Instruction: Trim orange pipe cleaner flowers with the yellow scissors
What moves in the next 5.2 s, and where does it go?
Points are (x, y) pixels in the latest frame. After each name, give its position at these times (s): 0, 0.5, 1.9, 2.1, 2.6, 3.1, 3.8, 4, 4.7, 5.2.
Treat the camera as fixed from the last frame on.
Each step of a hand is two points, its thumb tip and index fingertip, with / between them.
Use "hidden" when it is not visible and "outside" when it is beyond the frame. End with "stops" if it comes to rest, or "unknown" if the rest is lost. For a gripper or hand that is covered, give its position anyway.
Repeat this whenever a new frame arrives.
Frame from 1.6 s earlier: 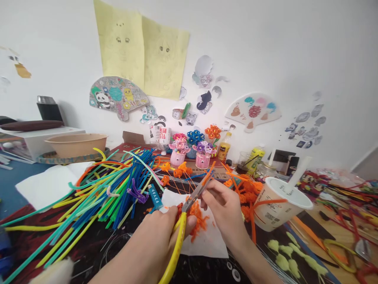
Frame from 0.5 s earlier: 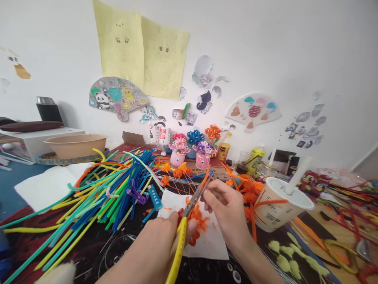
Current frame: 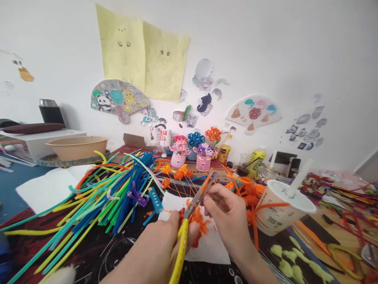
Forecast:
yellow-handled scissors: (185, 219) (184, 218) (184, 214) (182, 214) (182, 213) (180, 212) (181, 216) stops
orange pipe cleaner flower: (200, 201) (197, 206) (195, 215) (195, 216) (195, 218) (194, 218) stops
left hand: (192, 221)/(185, 237) (190, 219)/(182, 235) (193, 217)/(186, 239) (191, 212)/(185, 233) (191, 217)/(182, 234) (187, 214)/(179, 231) (186, 217)/(180, 232) (190, 215)/(183, 232) (189, 216)/(180, 235) (190, 217)/(182, 236)
right hand: (202, 196)/(204, 204) (199, 198)/(198, 206) (199, 196)/(198, 205) (199, 195)/(197, 202) (201, 196)/(203, 202) (199, 194)/(197, 200) (197, 196)/(197, 206) (197, 198)/(197, 208) (197, 200)/(197, 210) (195, 200)/(196, 211)

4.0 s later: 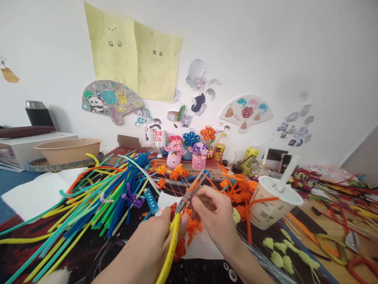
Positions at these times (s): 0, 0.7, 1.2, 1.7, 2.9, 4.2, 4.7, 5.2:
yellow-handled scissors: (177, 215) (177, 214) (178, 213) (178, 214) (175, 218) (150, 193) (157, 193) (158, 202)
orange pipe cleaner flower: (187, 219) (185, 220) (186, 217) (186, 217) (219, 232) (202, 237) (206, 189) (216, 188)
left hand: (184, 214)/(179, 232) (183, 215)/(176, 235) (184, 216)/(177, 235) (179, 216)/(176, 234) (180, 201)/(193, 241) (172, 190)/(168, 205) (165, 198)/(154, 191) (168, 208)/(149, 204)
right hand: (191, 197)/(192, 207) (191, 199)/(191, 209) (190, 199)/(190, 210) (189, 201)/(191, 212) (217, 181)/(219, 193) (182, 212)/(181, 219) (212, 188)/(210, 196) (229, 186)/(218, 191)

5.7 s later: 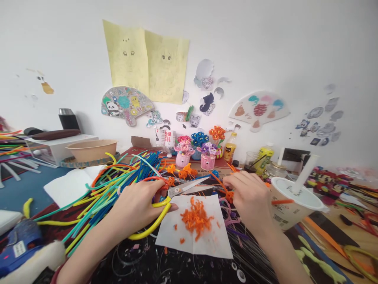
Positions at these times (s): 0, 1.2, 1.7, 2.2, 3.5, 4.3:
left hand: (176, 204)/(158, 201) (173, 205)/(157, 203) (172, 205)/(155, 207) (169, 206)/(160, 198) (174, 208)/(162, 195) (172, 209)/(158, 206)

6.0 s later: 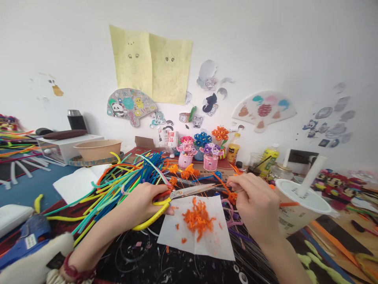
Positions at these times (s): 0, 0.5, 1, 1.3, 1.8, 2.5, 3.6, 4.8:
orange pipe cleaner flower: (228, 189) (228, 189) (226, 187) (224, 186) stops
left hand: (173, 207)/(158, 207) (172, 210)/(158, 207) (169, 204)/(161, 203) (174, 206)/(166, 198) (170, 205)/(161, 205) (175, 210)/(160, 210) (173, 200)/(161, 192) (176, 209)/(164, 201)
right hand: (242, 183)/(229, 191) (242, 183)/(230, 190) (238, 183)/(229, 191) (234, 184)/(225, 192) (235, 185)/(225, 192) (238, 185)/(225, 192) (234, 192)/(225, 198) (235, 195)/(228, 201)

